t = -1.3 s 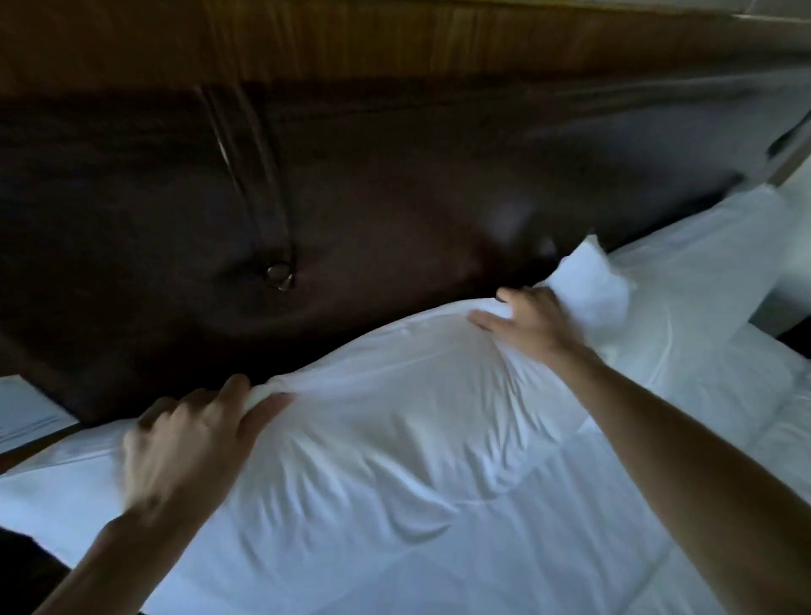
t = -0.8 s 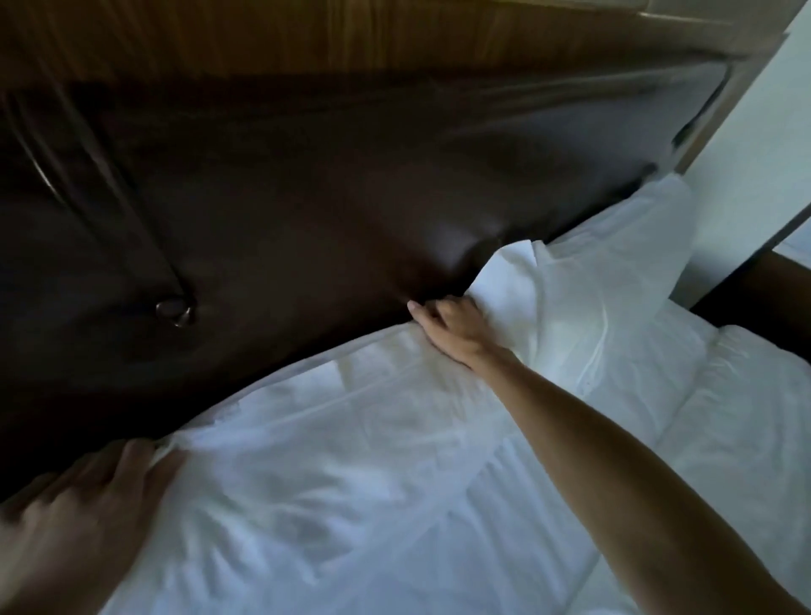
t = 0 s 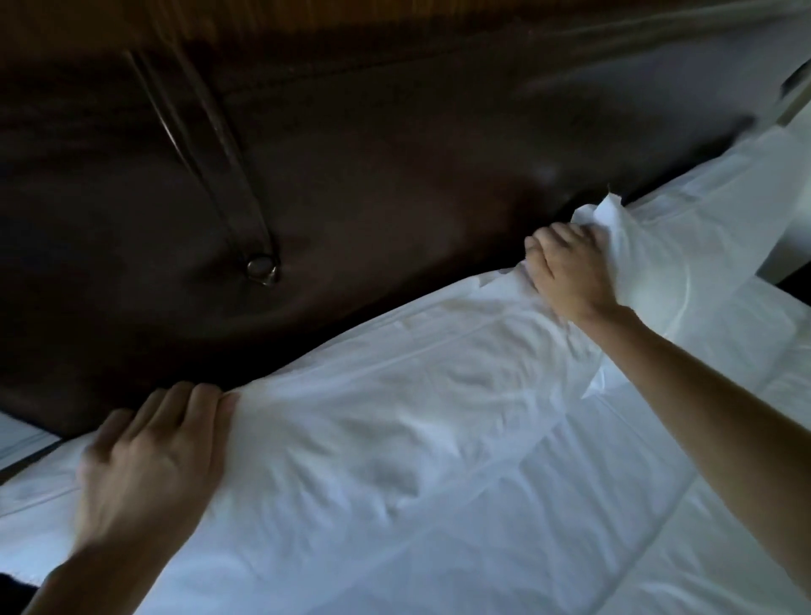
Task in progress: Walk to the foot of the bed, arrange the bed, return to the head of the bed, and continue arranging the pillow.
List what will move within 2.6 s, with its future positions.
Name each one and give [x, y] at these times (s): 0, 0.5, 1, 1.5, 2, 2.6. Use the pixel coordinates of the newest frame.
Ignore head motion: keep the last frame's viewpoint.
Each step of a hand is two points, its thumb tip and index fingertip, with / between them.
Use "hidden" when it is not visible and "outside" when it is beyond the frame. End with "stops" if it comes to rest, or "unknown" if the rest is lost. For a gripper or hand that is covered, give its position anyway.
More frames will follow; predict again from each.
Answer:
white pillow: [348, 437] [365, 425] [386, 418] [370, 406] [382, 406] [403, 408]
left hand: [214, 405]/[197, 420] [400, 449]/[411, 397] [270, 451]/[282, 399] [439, 464]/[472, 426] [402, 465]/[438, 425] [334, 423]/[343, 366]
right hand: [539, 240]/[539, 256] [463, 385]/[451, 346] [543, 325]/[532, 295] [521, 394]/[524, 361] [537, 381]/[536, 350] [516, 314]/[507, 280]

